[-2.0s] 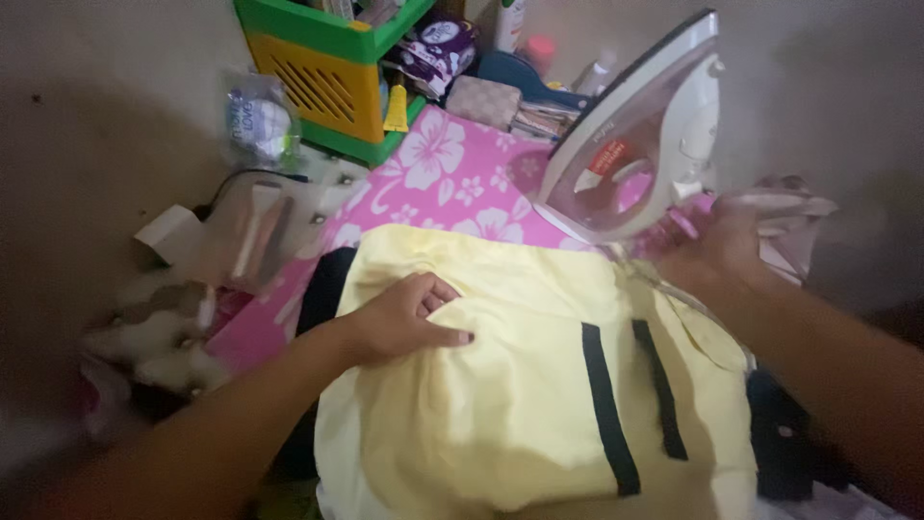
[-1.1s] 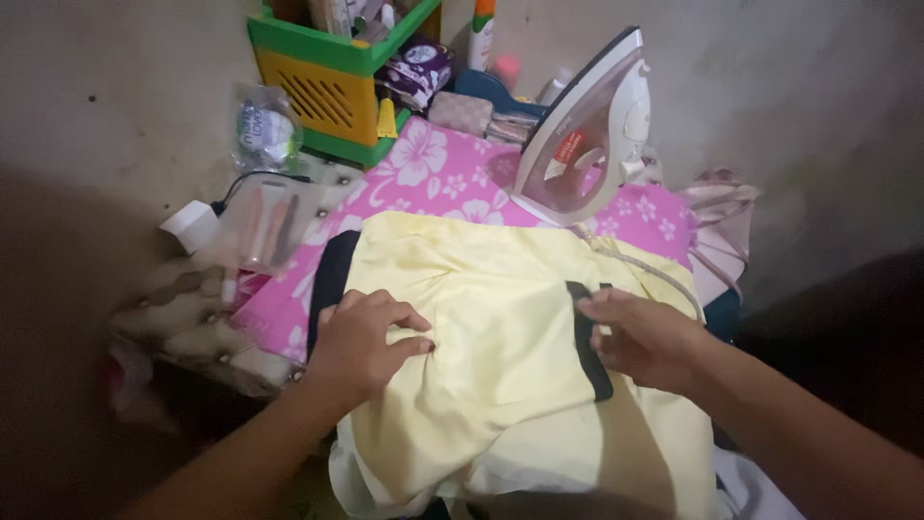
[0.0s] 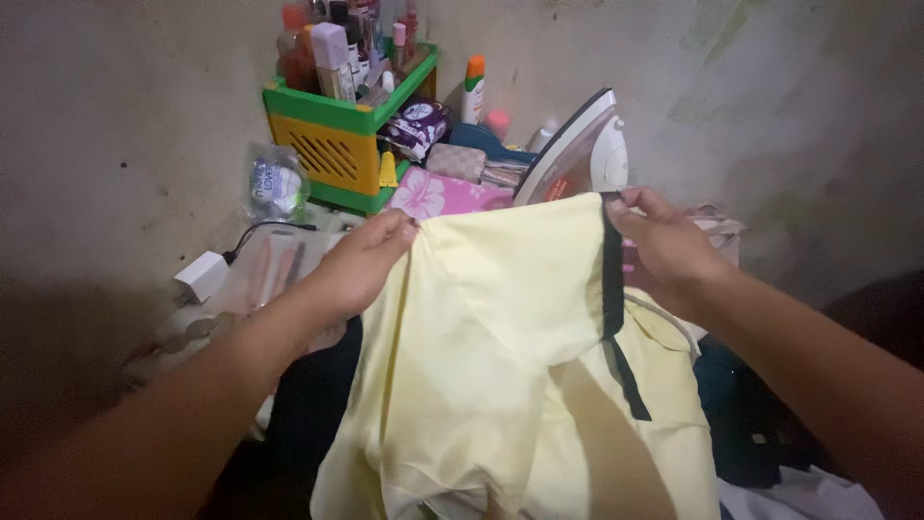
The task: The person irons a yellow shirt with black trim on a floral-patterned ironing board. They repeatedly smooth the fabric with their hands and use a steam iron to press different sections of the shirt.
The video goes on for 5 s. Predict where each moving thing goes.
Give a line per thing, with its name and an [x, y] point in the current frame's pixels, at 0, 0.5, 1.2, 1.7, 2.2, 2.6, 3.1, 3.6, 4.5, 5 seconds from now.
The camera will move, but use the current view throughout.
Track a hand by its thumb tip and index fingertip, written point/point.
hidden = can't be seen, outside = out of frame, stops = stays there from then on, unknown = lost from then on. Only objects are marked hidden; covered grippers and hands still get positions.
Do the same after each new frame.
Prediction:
yellow shirt with black trim: [505, 361] [484, 354] [506, 382] [493, 381] [529, 437] [521, 445] [535, 437] [545, 417] [474, 370] [477, 390]
left hand: [408, 233]/[420, 236] [354, 169]/[386, 197] [408, 247]/[402, 260] [393, 273]/[398, 281] [367, 443]/[386, 423] [372, 478]/[382, 467] [406, 441]/[391, 391] [380, 389]/[369, 386] [410, 204]/[394, 187] [417, 269]/[411, 221]
right hand: [608, 206]/[599, 212] [567, 238]/[564, 151] [571, 269]/[563, 225] [571, 277]/[569, 235] [534, 403]/[524, 412] [539, 370]/[529, 349] [547, 309]/[546, 301] [597, 263]/[596, 260] [585, 279]/[608, 262] [596, 249]/[604, 260]

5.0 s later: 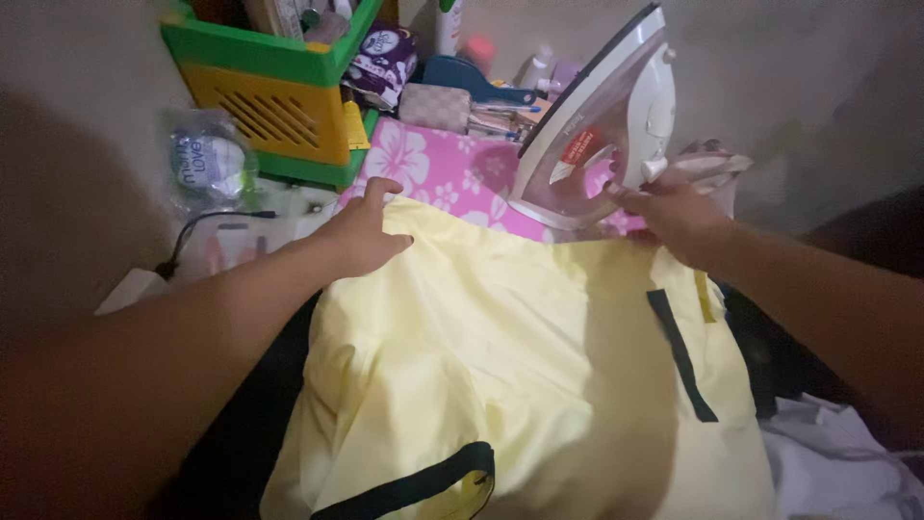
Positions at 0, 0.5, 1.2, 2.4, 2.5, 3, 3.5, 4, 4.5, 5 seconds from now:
yellow shirt with black trim: [498, 368] [518, 376] [538, 393] [513, 417] [509, 414] [489, 388] [508, 412] [478, 389] [488, 395] [464, 355]
white and pink steam iron: [602, 133] [617, 158] [655, 345] [551, 355] [538, 352] [642, 369] [529, 359] [620, 373] [511, 347] [609, 382]
left hand: [410, 242]/[392, 181] [443, 314]/[439, 286] [467, 328]/[465, 311] [396, 436]/[373, 363] [390, 434]/[368, 369] [384, 440]/[372, 379] [379, 437]/[354, 375] [389, 429]/[377, 354] [295, 294]/[262, 275] [332, 298]/[292, 277]
right hand: [616, 195]/[620, 204] [658, 150]/[653, 129] [654, 324]/[621, 294] [495, 334]/[517, 259] [492, 333]/[502, 287] [622, 346]/[603, 274] [484, 334]/[502, 286] [583, 344]/[590, 302] [462, 319]/[500, 279] [564, 359]/[579, 319]

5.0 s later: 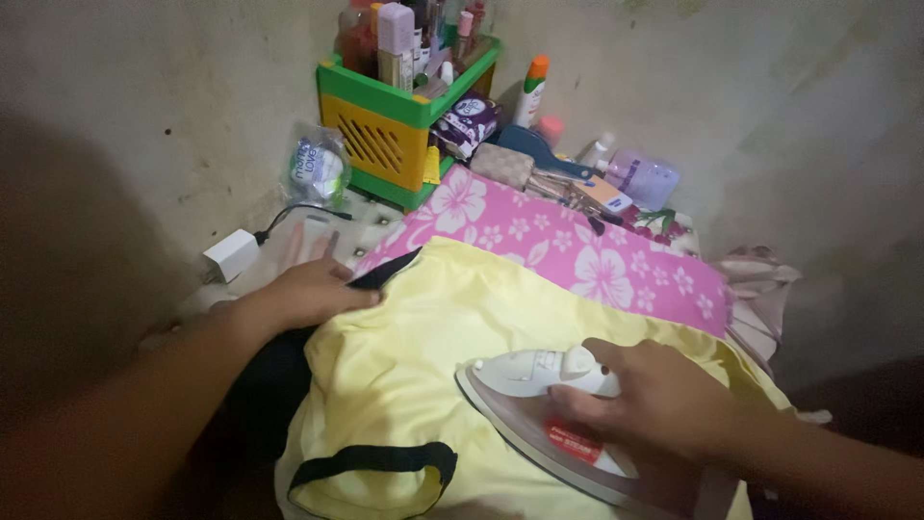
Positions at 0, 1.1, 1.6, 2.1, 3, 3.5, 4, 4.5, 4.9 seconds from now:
yellow shirt with black trim: [469, 390] [454, 391] [460, 397] [472, 401] [465, 412] [484, 424] [474, 415] [462, 412] [466, 422]
white and pink steam iron: [592, 426] [530, 366] [517, 344] [525, 332] [556, 377] [560, 412] [546, 388] [532, 376] [533, 379]
left hand: [370, 302]/[342, 279] [376, 213]/[360, 199] [393, 296]/[399, 276] [419, 332]/[424, 290] stops
right hand: [556, 396]/[580, 371] [498, 322]/[544, 315] [485, 299]/[529, 286] [502, 280]/[544, 286] [524, 318]/[580, 315] [533, 354]/[583, 362] [519, 323]/[561, 352] [513, 314]/[558, 339] [514, 316]/[552, 335]

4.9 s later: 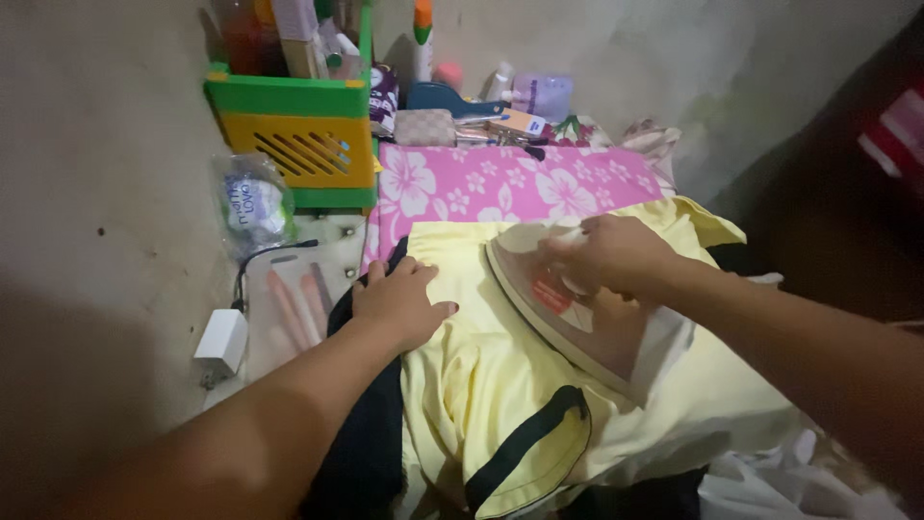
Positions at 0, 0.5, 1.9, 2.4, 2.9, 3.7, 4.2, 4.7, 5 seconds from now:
yellow shirt with black trim: [534, 368] [536, 369] [548, 342] [540, 347] [531, 354] [545, 355] stops
white and pink steam iron: [580, 303] [577, 301] [638, 261] [585, 265] [590, 270] [533, 267] [547, 268] [495, 256] [538, 287]
left hand: [452, 311]/[432, 269] [452, 310]/[432, 265] [437, 252]/[417, 229] [416, 232]/[402, 248] [415, 238]/[396, 252] [403, 263]/[377, 271] [370, 257]/[352, 267] [375, 268]/[358, 275] [370, 273]/[355, 280]
right hand: [544, 256]/[573, 259] [536, 253]/[578, 256] [628, 241]/[620, 214] [552, 239]/[569, 209] [552, 242]/[576, 219] [504, 241]/[523, 226] [507, 247]/[530, 218] [456, 232]/[489, 203] [491, 252]/[523, 240]

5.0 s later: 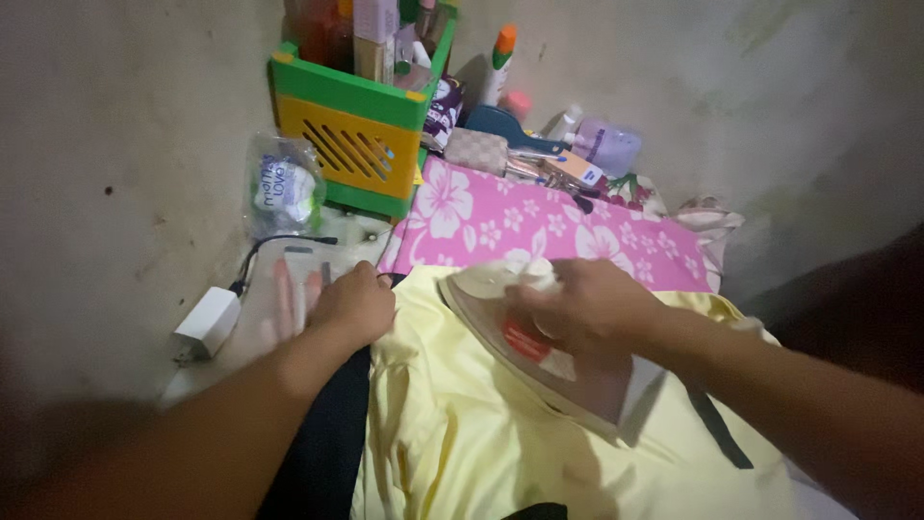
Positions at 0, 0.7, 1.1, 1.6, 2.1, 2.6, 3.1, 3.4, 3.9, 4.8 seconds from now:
yellow shirt with black trim: [541, 419] [546, 422] [550, 425] [560, 428] [548, 419] [556, 427] [562, 437] [544, 432] [549, 421] [549, 418]
white and pink steam iron: [552, 344] [559, 342] [539, 309] [564, 332] [516, 310] [548, 306] [567, 312] [572, 346] [575, 308] [623, 346]
left hand: [386, 281]/[370, 283] [397, 275]/[380, 275] [411, 273]/[386, 255] [436, 298]/[419, 271] [401, 297]/[411, 281] [413, 302]/[437, 288] [472, 293]/[471, 272] [453, 318]/[452, 276] [465, 315]/[463, 273] [460, 314]/[458, 271]
right hand: [512, 296]/[549, 289] [521, 285]/[572, 289] [500, 257]/[548, 287] [536, 288]/[552, 295] [476, 251]/[523, 287] [516, 257]/[527, 254] [532, 242]/[561, 293] [543, 279]/[576, 324] [553, 266]/[571, 290] [601, 278]/[616, 322]

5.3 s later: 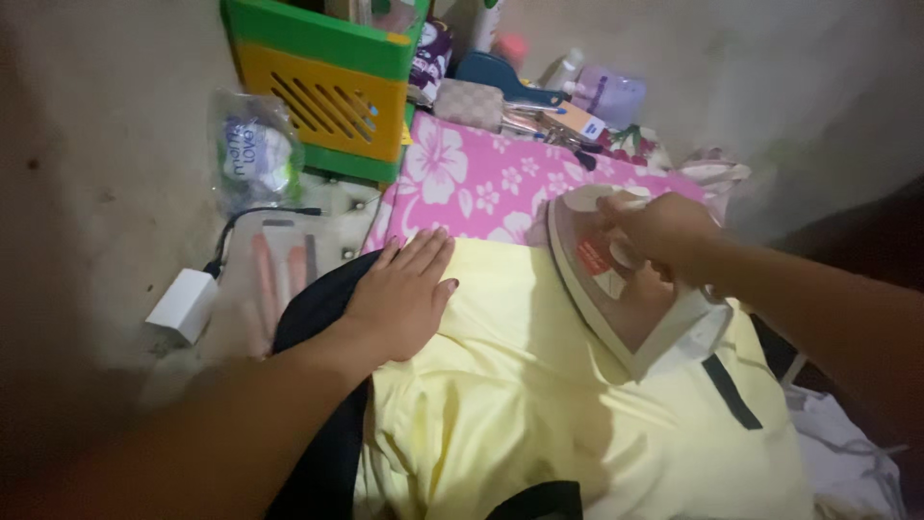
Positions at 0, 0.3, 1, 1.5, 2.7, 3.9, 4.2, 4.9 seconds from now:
white and pink steam iron: [630, 277] [688, 280] [718, 371] [666, 316] [765, 296] [645, 302] [663, 310] [712, 313]
left hand: [448, 287]/[444, 242] [456, 270]/[445, 236] [554, 247]/[522, 245] [530, 250]/[508, 241] [475, 252]/[443, 236] [503, 256]/[477, 271] [483, 266]/[458, 287] [480, 272]/[498, 320]
right hand: [605, 207]/[606, 235] [672, 204]/[675, 243] [695, 302]/[713, 323] [646, 240]/[670, 293] [741, 217]/[746, 254] [614, 230]/[623, 268] [623, 236]/[629, 277] [694, 234]/[697, 276]

